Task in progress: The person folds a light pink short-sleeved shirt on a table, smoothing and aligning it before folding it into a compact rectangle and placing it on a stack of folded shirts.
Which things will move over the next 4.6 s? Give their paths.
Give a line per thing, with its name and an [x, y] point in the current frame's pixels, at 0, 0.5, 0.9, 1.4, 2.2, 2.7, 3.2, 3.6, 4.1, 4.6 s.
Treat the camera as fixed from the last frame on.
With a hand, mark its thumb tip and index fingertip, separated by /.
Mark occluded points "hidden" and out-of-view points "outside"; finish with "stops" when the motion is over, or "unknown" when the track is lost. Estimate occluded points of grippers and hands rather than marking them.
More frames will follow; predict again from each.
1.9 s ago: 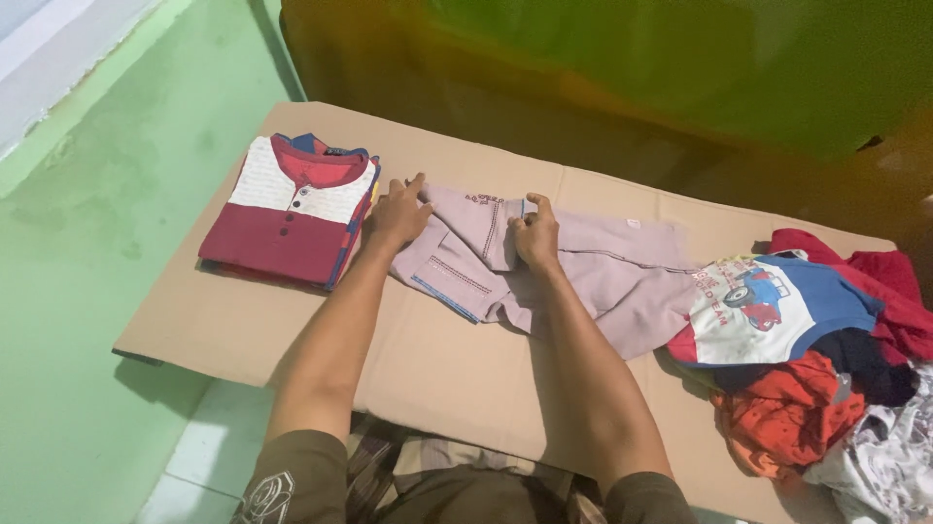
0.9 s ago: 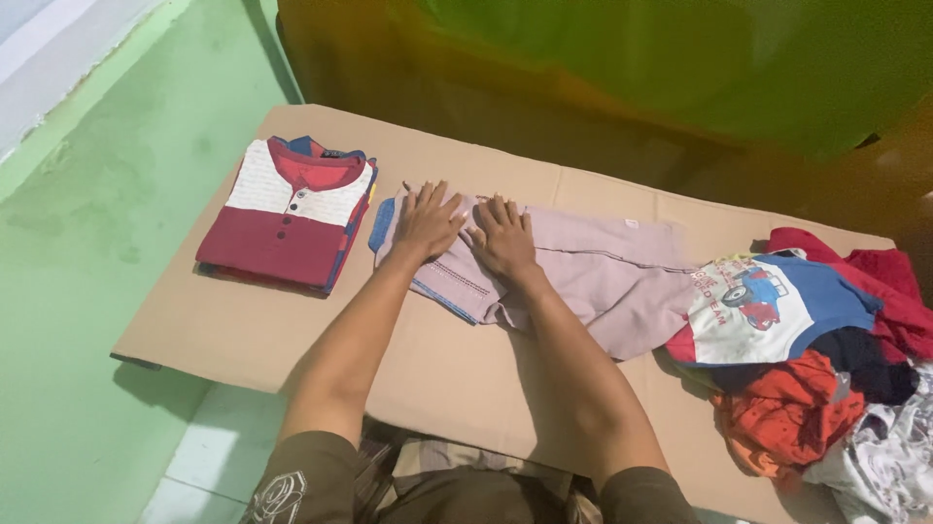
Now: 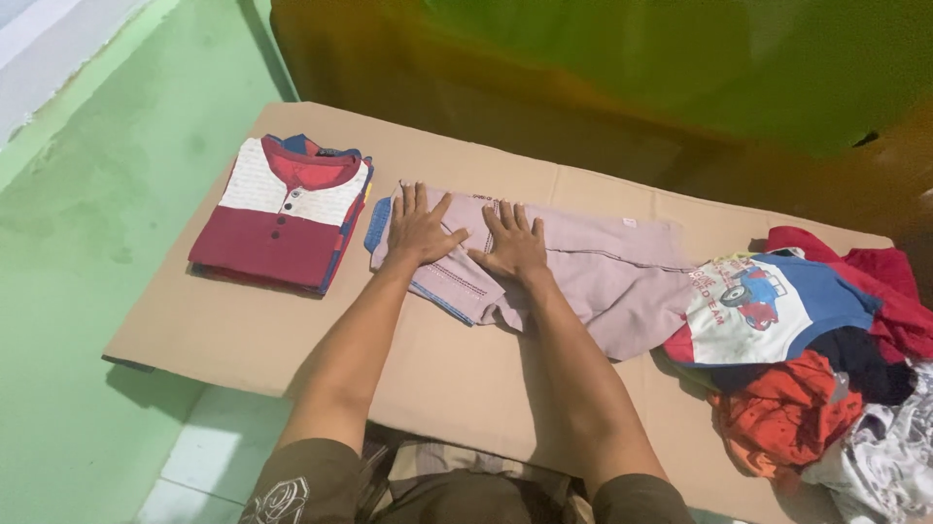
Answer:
light pink short-sleeved shirt: [544, 271] [544, 271] [544, 271] [544, 271] [540, 270] [542, 272] [540, 254] stops
left hand: [474, 229]/[447, 197] [474, 229]/[449, 196] [474, 229]/[448, 195] [472, 230]/[447, 196] [435, 197]/[438, 186] [432, 188]/[438, 184] [435, 158]/[440, 156] [468, 177]/[470, 169] [612, 270]/[614, 231] [613, 286]/[613, 243]
right hand: [462, 251]/[484, 210] [467, 249]/[490, 209] [467, 247]/[494, 210] [473, 242]/[501, 210] [581, 221]/[580, 214] [605, 226]/[597, 221] [617, 204]/[611, 207] [653, 218]/[653, 220] [673, 238]/[673, 246] [674, 234]/[685, 225]

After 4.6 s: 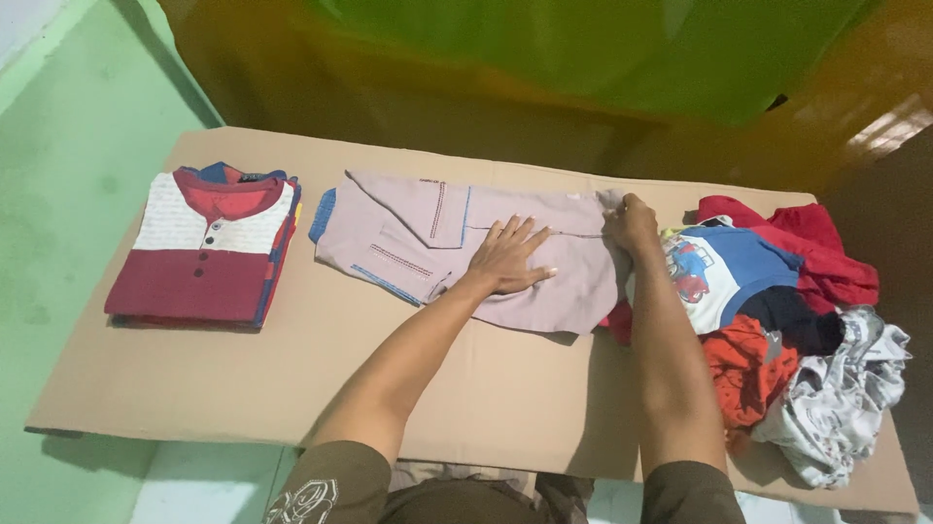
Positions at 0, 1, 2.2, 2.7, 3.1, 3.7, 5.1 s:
left hand: [554, 273]/[550, 231] [414, 220]/[419, 207] [346, 242]/[352, 240] [325, 277]/[338, 278] [337, 269]/[342, 273] [362, 276]/[364, 279] [579, 327]/[609, 300]
right hand: [609, 214]/[619, 204] [504, 246]/[492, 216] [421, 251]/[426, 251] [371, 326]/[372, 329] [373, 332]/[363, 345] [434, 313]/[431, 303] [621, 257]/[633, 256]

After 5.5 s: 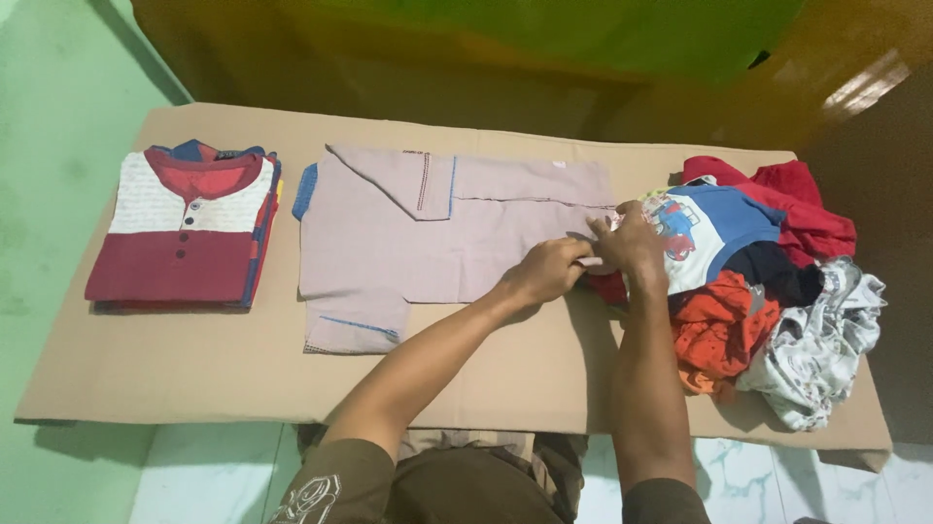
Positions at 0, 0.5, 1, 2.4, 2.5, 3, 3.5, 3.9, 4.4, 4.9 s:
left hand: [586, 265]/[591, 261] [585, 272]/[600, 261] [597, 240]/[582, 257] [578, 258]/[583, 254] [550, 241]/[553, 233] [540, 251]/[524, 217] [509, 254]/[508, 226] [396, 237]/[394, 237] [370, 246]/[372, 245] [370, 244]/[373, 243]
right hand: [591, 222]/[617, 214] [607, 230]/[629, 193] [631, 215]/[636, 217] [608, 209]/[599, 198] [582, 211]/[578, 196] [540, 224]/[565, 199] [524, 237]/[536, 213] [439, 303]/[434, 278] [394, 361]/[347, 327] [349, 375]/[351, 363]

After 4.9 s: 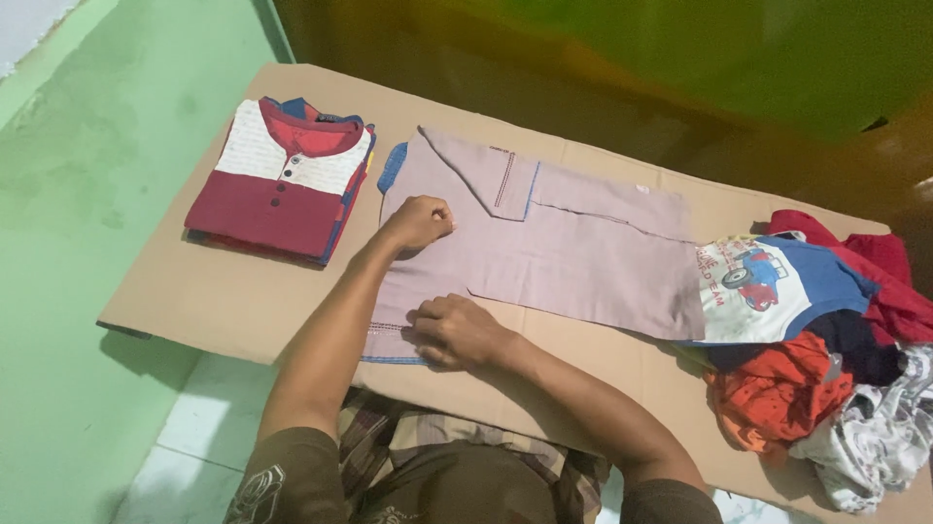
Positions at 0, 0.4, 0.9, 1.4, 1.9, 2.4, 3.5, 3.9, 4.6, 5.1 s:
light pink short-sleeved shirt: [539, 236] [539, 236] [542, 235] [546, 238] [544, 231] [550, 216] [548, 210] stops
left hand: [449, 229]/[452, 228] [448, 228]/[452, 229] [450, 220]/[453, 230] [447, 199]/[460, 188] [419, 169]/[435, 154] [428, 140]/[441, 131] [399, 202]/[401, 181] [395, 199]/[399, 183] [582, 258]/[591, 252] [597, 267]/[618, 251]
right hand: [411, 349]/[413, 338] [405, 369]/[410, 333] [437, 291]/[436, 292] [473, 245]/[479, 229] [549, 265]/[542, 259] [574, 241]/[574, 228] [590, 223]/[585, 220] [585, 223]/[587, 219] [664, 258]/[654, 250] [693, 258]/[684, 236]

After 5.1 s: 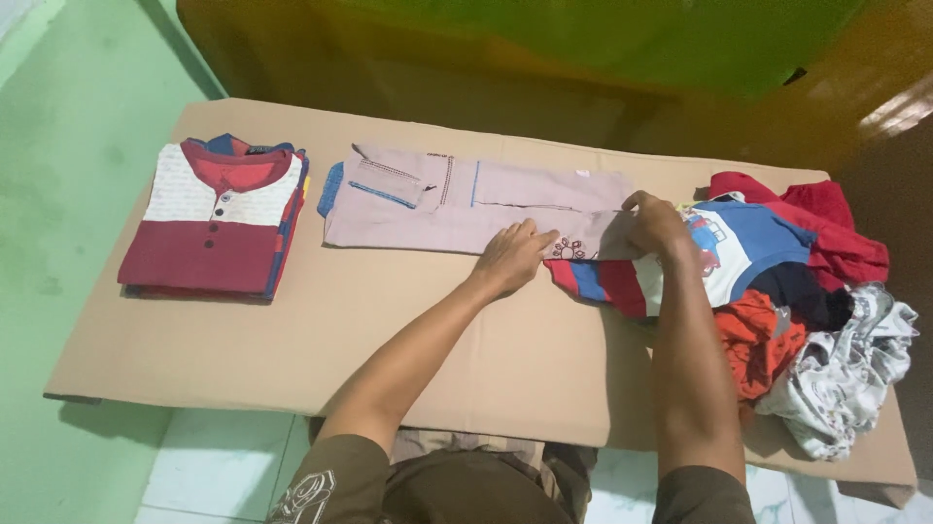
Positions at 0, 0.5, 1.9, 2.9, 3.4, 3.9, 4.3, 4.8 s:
left hand: [542, 255]/[560, 237] [537, 247]/[534, 215] [439, 203]/[409, 171] [381, 211]/[360, 188] [382, 216]/[370, 189] [382, 221]/[383, 189] [358, 215]/[340, 191] [354, 219]/[362, 217]
right hand: [634, 231]/[623, 211] [626, 233]/[620, 193] [563, 218]/[587, 190] [394, 203]/[396, 192] [406, 186]/[397, 184] [400, 185]/[386, 182] [430, 186]/[423, 185] [446, 201]/[440, 189]

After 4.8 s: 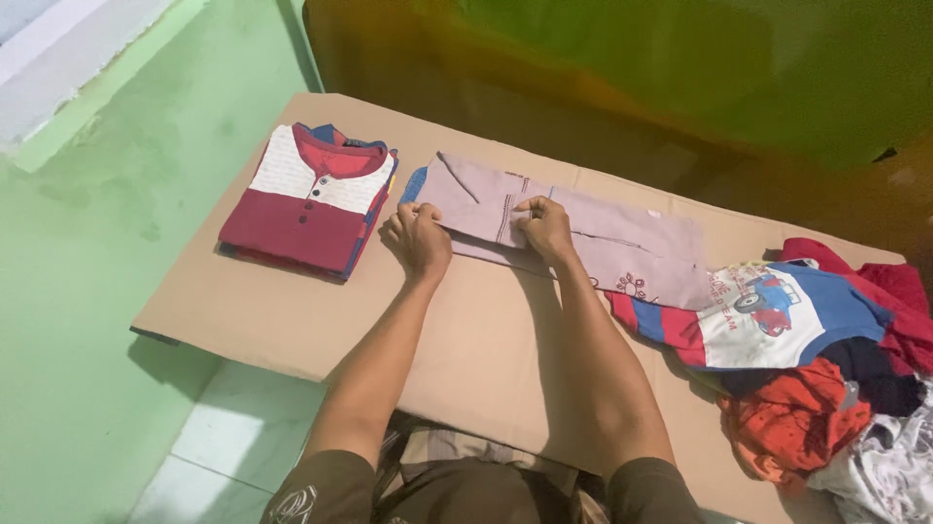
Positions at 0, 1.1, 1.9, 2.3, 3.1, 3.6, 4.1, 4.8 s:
left hand: [428, 222]/[436, 222] [482, 228]/[473, 206] [479, 234]/[472, 206] [511, 234]/[518, 202] [550, 248]/[538, 214] stops
right hand: [517, 221]/[513, 208] [485, 232]/[497, 205] [495, 229]/[504, 204] [546, 232]/[558, 207] [626, 242]/[644, 226] [671, 248]/[712, 252] [679, 248]/[694, 253] [684, 225]/[704, 220]

